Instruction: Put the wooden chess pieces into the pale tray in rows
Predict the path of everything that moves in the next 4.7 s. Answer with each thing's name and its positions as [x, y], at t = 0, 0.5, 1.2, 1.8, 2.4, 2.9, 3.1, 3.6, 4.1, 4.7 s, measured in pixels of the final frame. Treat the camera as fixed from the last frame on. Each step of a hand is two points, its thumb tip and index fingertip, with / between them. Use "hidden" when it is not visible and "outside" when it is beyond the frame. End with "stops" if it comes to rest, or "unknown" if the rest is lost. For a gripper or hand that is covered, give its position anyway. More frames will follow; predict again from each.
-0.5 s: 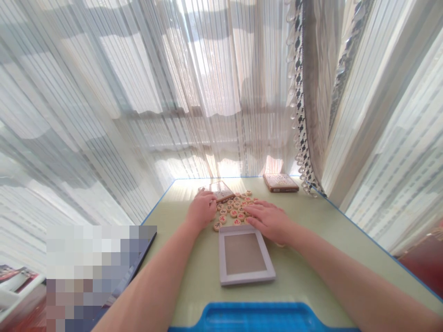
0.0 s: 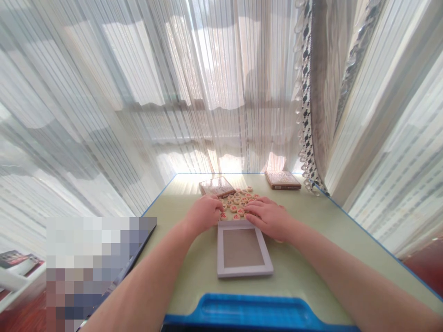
pale square tray: [243, 249] [242, 247] [249, 257] stops
round wooden chess piece: hidden hidden hidden [250, 220] [250, 220] [248, 218] [249, 215] [252, 213] [239, 241] [245, 234]
left hand: [216, 210]/[224, 214] [210, 206]/[220, 207] [217, 207]/[230, 204] [224, 212]/[236, 213] [230, 210]/[233, 211] [228, 225]/[222, 230] [226, 223]/[219, 229] [223, 223]/[222, 227] [225, 224]/[224, 227] [232, 220]/[226, 226]
right hand: [247, 216]/[243, 212] [256, 223]/[245, 220] [256, 217]/[253, 220] [257, 225]/[247, 214] [258, 209]/[256, 206] [249, 218]/[247, 217] [250, 216]/[249, 216] [250, 216]/[247, 215] [242, 242]/[240, 242] [245, 232]/[246, 235]

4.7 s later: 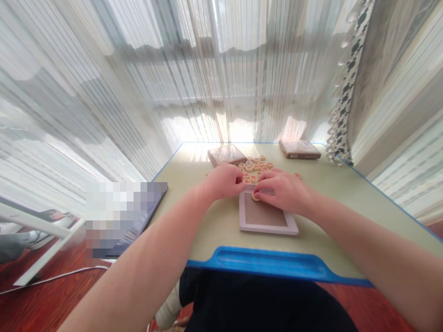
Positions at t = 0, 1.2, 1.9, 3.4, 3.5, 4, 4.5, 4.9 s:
pale square tray: [267, 213] [267, 213] [267, 213] [267, 213] [267, 213] [273, 205] stops
round wooden chess piece: [255, 196] [252, 189] [253, 185] [259, 184] stops
round wooden chess piece: hidden hidden hidden hidden hidden [276, 167] [260, 203] [259, 204]
left hand: [242, 183]/[235, 189] [240, 172]/[237, 180] [238, 182]/[247, 190] [248, 185]/[251, 188] [248, 185]/[251, 190] [241, 182]/[247, 187] [235, 183]/[238, 189] [234, 183]/[237, 189]
right hand: [256, 194]/[256, 198] [258, 190]/[256, 189] [254, 192]/[253, 196] [280, 172]/[276, 172] [279, 172]/[276, 171] [277, 167]/[276, 168] [263, 200]/[259, 200] [263, 206]/[268, 204]

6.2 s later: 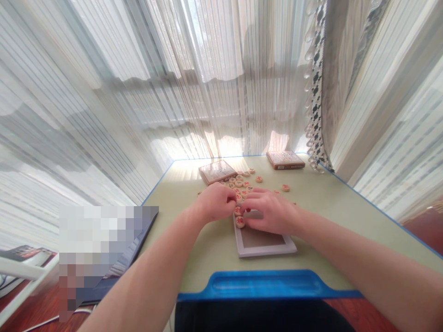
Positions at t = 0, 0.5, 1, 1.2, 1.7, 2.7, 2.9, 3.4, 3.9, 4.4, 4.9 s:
left hand: [230, 203]/[234, 208] [233, 204]/[236, 209] [232, 204]/[234, 212] [232, 205]/[235, 211] [228, 195]/[231, 201] [233, 197]/[232, 200] [233, 198]/[232, 200] [237, 198]/[236, 200] [237, 191]/[239, 189] [213, 174]/[218, 167] [211, 191]/[204, 192]
right hand: [246, 218]/[243, 217] [243, 213]/[239, 213] [246, 225]/[242, 225] [246, 225]/[243, 225] [245, 222]/[243, 222] [251, 199]/[247, 200] [252, 195]/[251, 199] [262, 190]/[260, 194] [259, 188]/[256, 180] [267, 181]/[263, 182] [272, 187]/[267, 188]

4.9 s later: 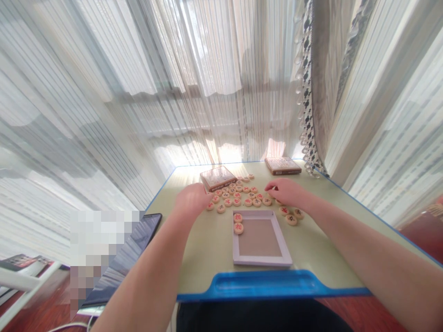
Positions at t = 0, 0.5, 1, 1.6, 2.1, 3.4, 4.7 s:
left hand: [213, 195]/[206, 197] [216, 204]/[212, 201] [236, 200]/[243, 201] [234, 198]/[238, 199] [235, 198]/[238, 197] [243, 192]/[239, 191] [237, 189]/[238, 194]
right hand: [271, 192]/[266, 193] [266, 194]/[262, 193] [266, 192]/[261, 194] [266, 192]/[262, 194] [264, 193]/[261, 194] [258, 195]/[254, 190] [249, 203]/[249, 197]

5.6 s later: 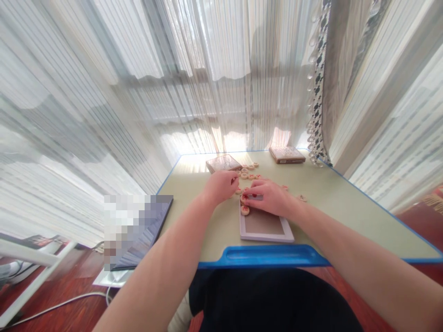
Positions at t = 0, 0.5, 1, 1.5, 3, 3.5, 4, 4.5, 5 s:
left hand: [236, 179]/[236, 185] [237, 183]/[236, 190] [238, 188]/[233, 196] [240, 190]/[234, 197] [240, 191]/[234, 198] [238, 188]/[244, 190] [239, 190]/[243, 178] [236, 191]/[242, 186] [237, 180]/[238, 182]
right hand: [245, 200]/[242, 198] [246, 200]/[243, 198] [248, 200]/[243, 197] [249, 201]/[244, 195] [249, 193]/[246, 187] [256, 187]/[249, 190] [256, 188]/[250, 192] [262, 188]/[254, 192] [260, 188]/[256, 190]

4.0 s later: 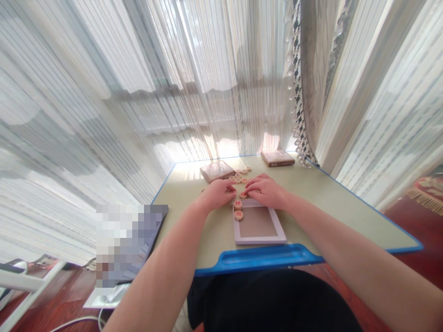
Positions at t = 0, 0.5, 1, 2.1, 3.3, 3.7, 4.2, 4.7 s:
left hand: [234, 195]/[237, 183] [230, 196]/[236, 191] [231, 185]/[232, 187] [229, 193]/[233, 193] [236, 194]/[232, 193] stops
right hand: [249, 192]/[244, 196] [256, 191]/[248, 196] [254, 192]/[250, 194] [256, 188]/[252, 190] [256, 187]/[251, 181] [255, 188]/[251, 186] [255, 188]/[252, 187] [254, 192]/[253, 192]

